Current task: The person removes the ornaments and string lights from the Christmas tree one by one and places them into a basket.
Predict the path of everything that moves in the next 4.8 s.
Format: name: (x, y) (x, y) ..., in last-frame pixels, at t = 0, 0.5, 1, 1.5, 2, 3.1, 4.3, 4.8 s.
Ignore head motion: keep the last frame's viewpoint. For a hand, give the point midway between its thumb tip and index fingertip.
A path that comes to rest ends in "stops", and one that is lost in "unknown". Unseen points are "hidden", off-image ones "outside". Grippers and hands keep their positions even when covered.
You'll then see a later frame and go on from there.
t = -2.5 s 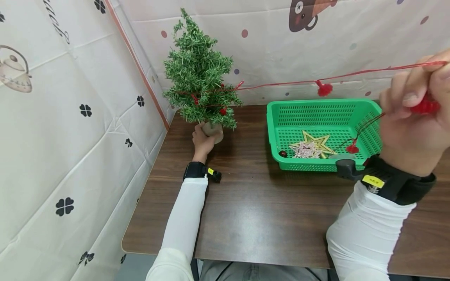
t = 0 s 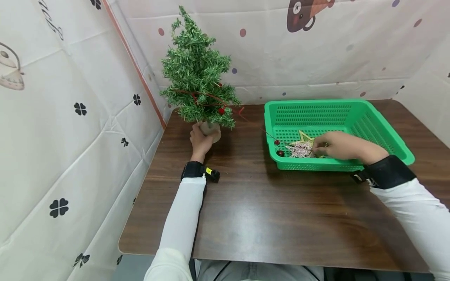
red string lights with red ornaments: (243, 116) (232, 110) (232, 110) (217, 106) (214, 105) (216, 106) (215, 98) (214, 97)
right hand: (316, 155) (294, 136) (239, 107) (227, 112) (230, 105) (240, 99) (251, 93) (252, 91)

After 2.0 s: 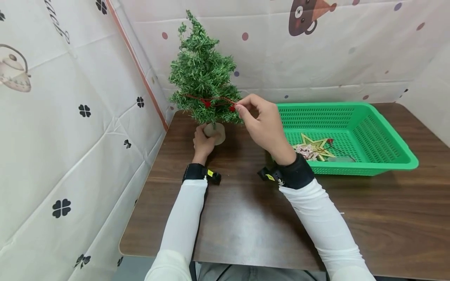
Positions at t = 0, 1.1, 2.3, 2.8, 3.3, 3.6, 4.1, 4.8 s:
red string lights with red ornaments: (232, 103) (241, 101) (242, 93) (241, 92) (247, 87) (249, 86) (247, 89) hidden
right hand: (237, 107) (247, 101) (259, 94) (260, 93) (266, 90) (267, 90) (267, 92) (264, 107)

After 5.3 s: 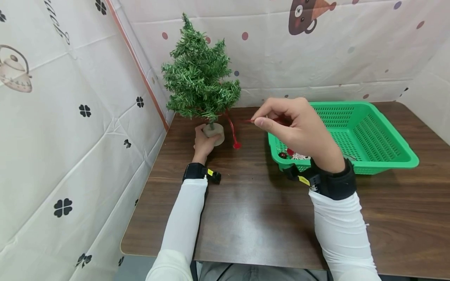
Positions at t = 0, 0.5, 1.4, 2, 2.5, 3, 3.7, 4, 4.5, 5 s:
red string lights with red ornaments: (245, 123) (236, 151) (251, 120) (264, 101) (267, 116) (277, 109) (285, 110) (276, 127) (269, 133) (269, 133)
right hand: (257, 125) (256, 172) (267, 121) (324, 85) (320, 106) (335, 98) (339, 97) (325, 119) (309, 149) (284, 132)

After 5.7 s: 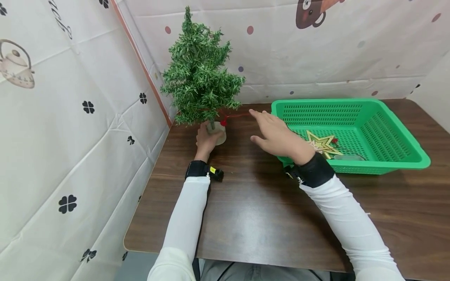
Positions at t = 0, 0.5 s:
red string lights with red ornaments: (236, 116) (246, 126)

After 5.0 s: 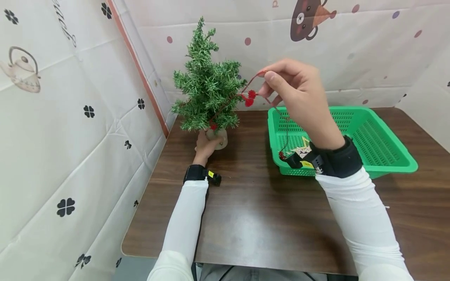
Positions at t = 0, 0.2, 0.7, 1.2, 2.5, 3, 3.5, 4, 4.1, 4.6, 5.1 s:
small green Christmas tree: (208, 86) (208, 86) (208, 85) (207, 86) (208, 86) (209, 85) (212, 85) (212, 85) (212, 86) (217, 85) (219, 86)
red string lights with red ornaments: (251, 95) (258, 99) (269, 113) (258, 141) (261, 160) (261, 167) (236, 175) (258, 164) (260, 161) (246, 162) (264, 149)
right hand: (264, 73) (273, 80) (288, 105) (272, 136) (272, 154) (274, 162) (260, 160) (292, 143) (296, 140) (284, 146) (303, 133)

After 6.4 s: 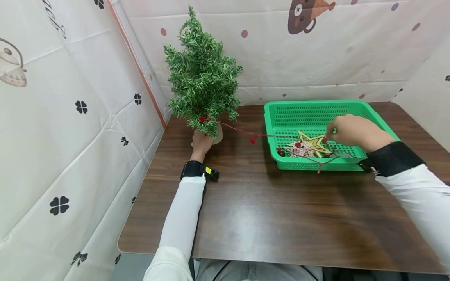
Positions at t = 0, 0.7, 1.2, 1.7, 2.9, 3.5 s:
red string lights with red ornaments: (285, 138) (286, 141) (287, 142) (286, 141) (221, 122) (222, 115)
right hand: (332, 139) (318, 162) (317, 156) (316, 153) (224, 126) (226, 118)

